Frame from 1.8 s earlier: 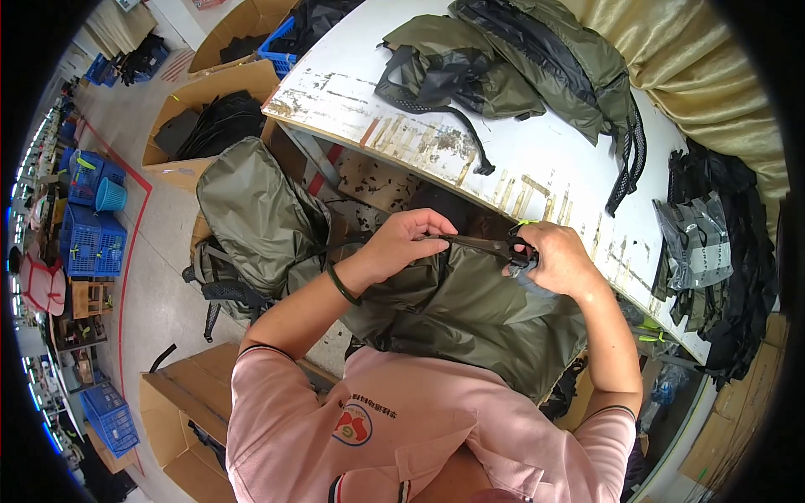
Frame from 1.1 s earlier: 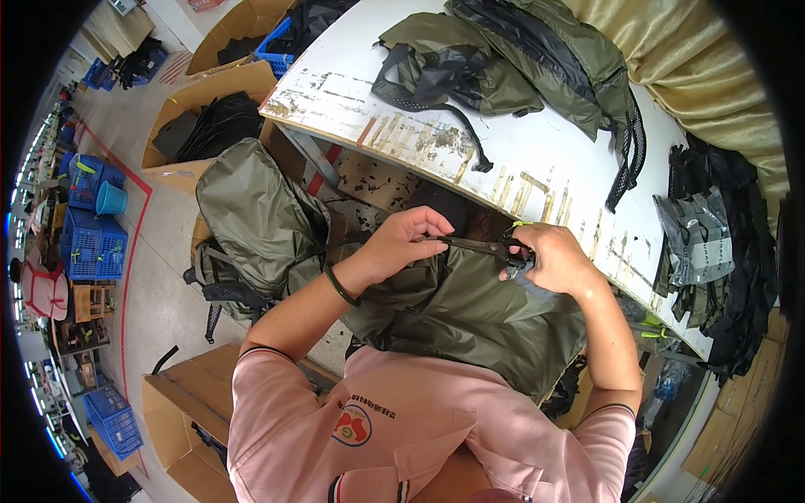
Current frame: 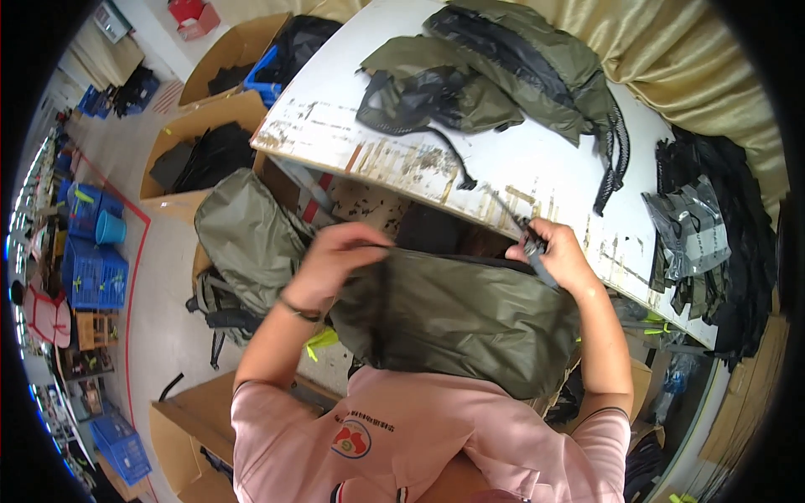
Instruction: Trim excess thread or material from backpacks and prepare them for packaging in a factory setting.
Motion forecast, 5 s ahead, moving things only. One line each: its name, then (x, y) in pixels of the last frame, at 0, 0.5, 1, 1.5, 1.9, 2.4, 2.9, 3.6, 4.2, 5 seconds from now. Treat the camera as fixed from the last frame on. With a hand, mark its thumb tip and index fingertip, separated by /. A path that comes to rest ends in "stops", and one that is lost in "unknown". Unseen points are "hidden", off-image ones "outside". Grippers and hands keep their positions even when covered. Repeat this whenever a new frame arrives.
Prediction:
scissors with grey handles: (528, 236) (586, 132) (576, 100) (711, 274) (639, 392) (586, 324) (582, 284) (613, 299) (512, 276) (505, 276)
olive and black backpack: (453, 314) (265, 253) stops
olive and black backpack: (528, 63) (528, 63) (523, 56) (621, 131) (619, 242) (483, 312) (460, 311) (484, 318) (451, 310) (453, 313)
left hand: (382, 256)/(388, 246) (184, 320)/(176, 314) (340, 173)/(341, 163) (513, 107)/(552, 84) (518, 189)/(527, 187) (397, 289)/(408, 269) (389, 245)/(384, 231) (434, 263)/(440, 247) (432, 274)/(435, 255) (434, 276)/(441, 254)
right hand: (512, 254)/(533, 245) (570, 128)/(585, 132) (577, 104)/(587, 98) (671, 278)/(690, 263) (612, 404)/(629, 388) (571, 332)/(581, 325) (581, 296)/(584, 278) (602, 311)/(617, 299) (520, 304)/(533, 273) (511, 305)/(526, 275)

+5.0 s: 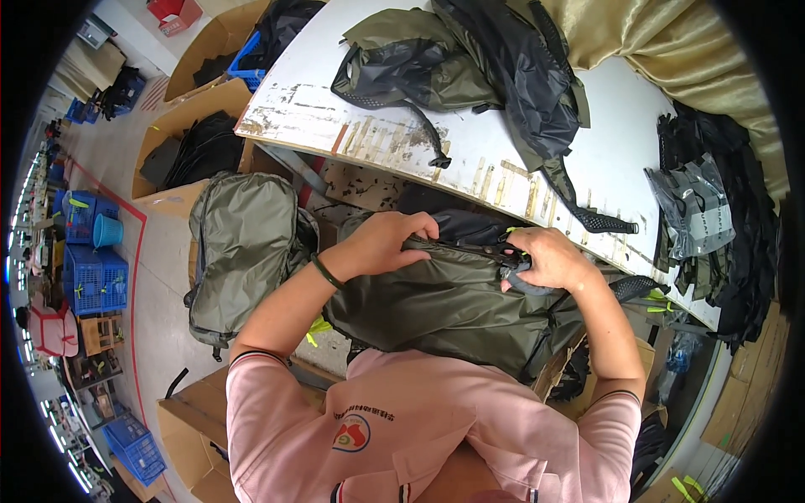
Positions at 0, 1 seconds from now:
olive and black backpack: (447, 297) (437, 282)
left hand: (425, 258)/(431, 235) (386, 230)/(385, 211)

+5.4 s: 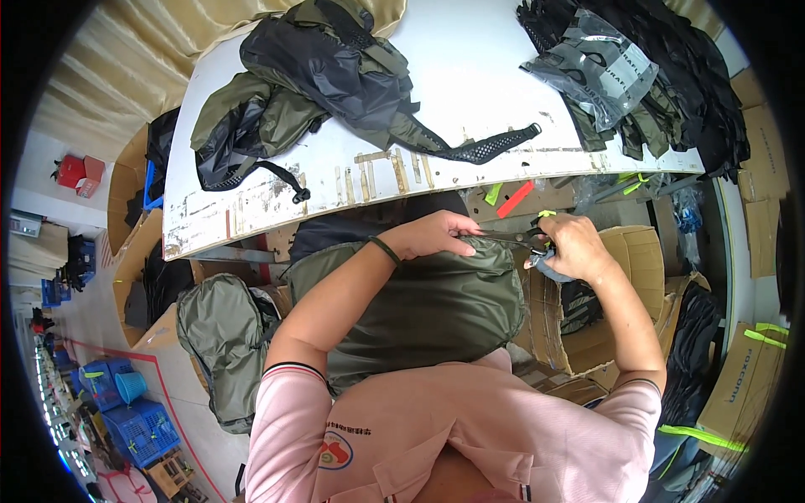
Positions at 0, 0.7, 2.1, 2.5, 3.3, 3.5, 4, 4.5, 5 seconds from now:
scissors with grey handles: (528, 239) (519, 215) (474, 235) (473, 236) (522, 207) (532, 206) (478, 207) (365, 243) (357, 258)
olive and black backpack: (415, 302) (413, 298) (397, 303) (397, 304) (403, 293) (401, 292) (382, 301) (358, 320) (363, 324)
left hand: (472, 257)/(486, 245) (416, 252)/(415, 231) (407, 254)/(409, 251) (409, 254)/(410, 251) (332, 266)/(323, 254) (321, 269)/(313, 259) (311, 276)/(305, 268) (308, 284)/(301, 272) (316, 289)/(305, 284)
right hand: (531, 264)/(554, 242) (501, 241)/(509, 232) (485, 255)/(491, 221) (482, 253)/(490, 222) (531, 219)/(533, 207) (539, 219)/(547, 206) (478, 228)/(491, 205) (384, 258)/(381, 222) (375, 272)/(371, 239)

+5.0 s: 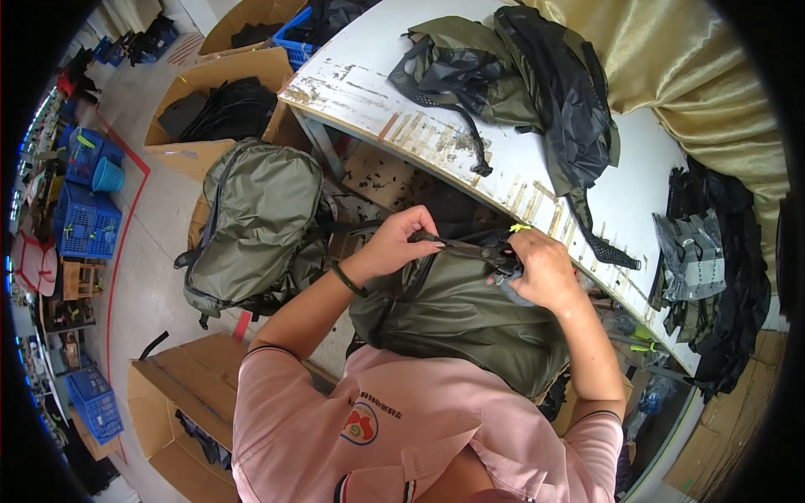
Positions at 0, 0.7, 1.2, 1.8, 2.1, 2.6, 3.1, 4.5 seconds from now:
scissors with grey handles: (494, 257) (487, 259) (488, 264) (486, 262) (485, 263) (535, 246) (602, 227) (742, 236)
olive and black backpack: (459, 312) (460, 313) (457, 317) (458, 319) (457, 319) (447, 317) (192, 188) (248, 196)
olive and black backpack: (566, 96) (566, 96) (566, 96) (566, 96) (566, 96) (566, 96) (566, 96) (614, 149)
left hand: (438, 251)/(433, 240) (439, 259)/(435, 247) (440, 258)/(438, 246) (438, 258)/(436, 245) (437, 257)/(435, 244) (392, 228)/(389, 218) (115, 215)/(112, 215) (658, 177)/(655, 176)
right hand: (498, 278)/(519, 252) (509, 278)/(512, 252) (485, 286)/(510, 263) (484, 285)/(509, 257) (483, 283)/(509, 261) (523, 252)/(542, 244) (592, 220)/(601, 223) (733, 229)/(736, 239)

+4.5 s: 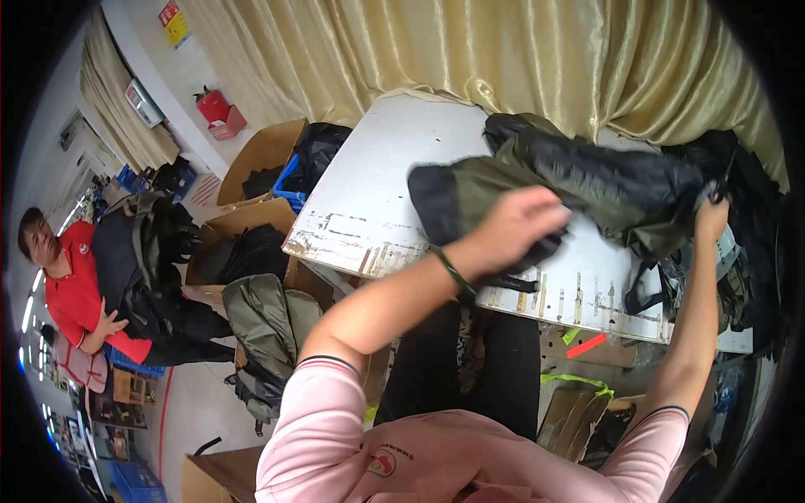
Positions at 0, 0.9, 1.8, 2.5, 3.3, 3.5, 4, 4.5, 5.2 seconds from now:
scissors with grey handles: (722, 186) (742, 352) (647, 378) (577, 351) (592, 442) (588, 441) (550, 353) (554, 349) (483, 351)
olive and black backpack: (566, 195) (614, 421) (468, 384) (457, 389) (466, 371) (461, 391) (454, 385) (449, 390) (444, 396)
left hand: (562, 220)/(562, 219) (527, 387)/(563, 325) (372, 431)/(378, 419) (412, 344)/(408, 323) (348, 417)/(357, 409) (372, 416)/(379, 399) (406, 351)/(408, 336) (417, 360)/(424, 350) (415, 363)/(422, 353)
right hand: (710, 188)/(719, 194) (727, 363)/(714, 354) (642, 377)/(634, 376) (581, 365)/(583, 343) (572, 450)/(585, 437) (568, 445)/(579, 437) (549, 365)/(552, 349) (545, 374)/(565, 350) (491, 372)/(496, 342)

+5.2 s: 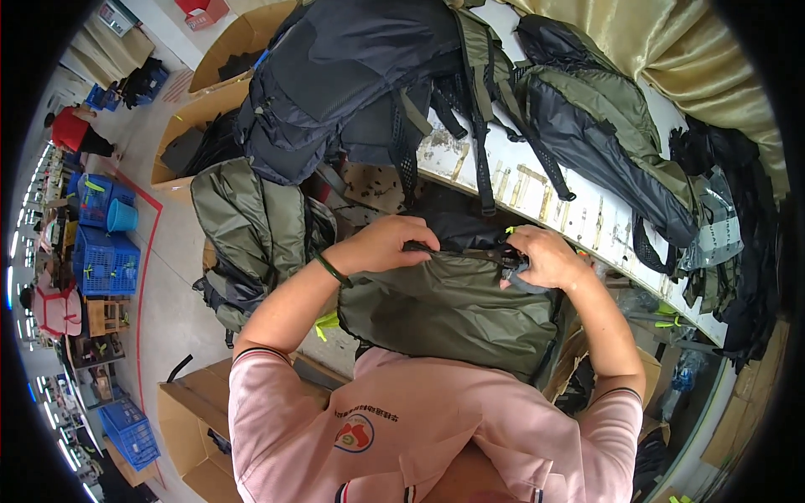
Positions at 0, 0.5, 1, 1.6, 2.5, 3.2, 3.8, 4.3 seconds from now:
scissors with grey handles: (501, 258) (499, 257) (493, 256) (486, 256) (513, 253) (452, 223) (559, 325) (604, 375)
olive and black backpack: (450, 304) (447, 303) (445, 303) (444, 304) (446, 295) (443, 300) (536, 23) (470, 259)
left hand: (425, 260)/(434, 249) (426, 258)/(436, 244) (425, 257)/(438, 239) (425, 258)/(442, 236) (384, 243)/(390, 222) (413, 233)/(424, 220) (442, 219)/(441, 193) (291, 245)/(296, 204)
right hand: (507, 284)/(517, 250) (504, 283)/(516, 253) (498, 282)/(513, 254) (487, 278)/(505, 250) (504, 266)/(520, 262) (438, 243)/(454, 216) unknown

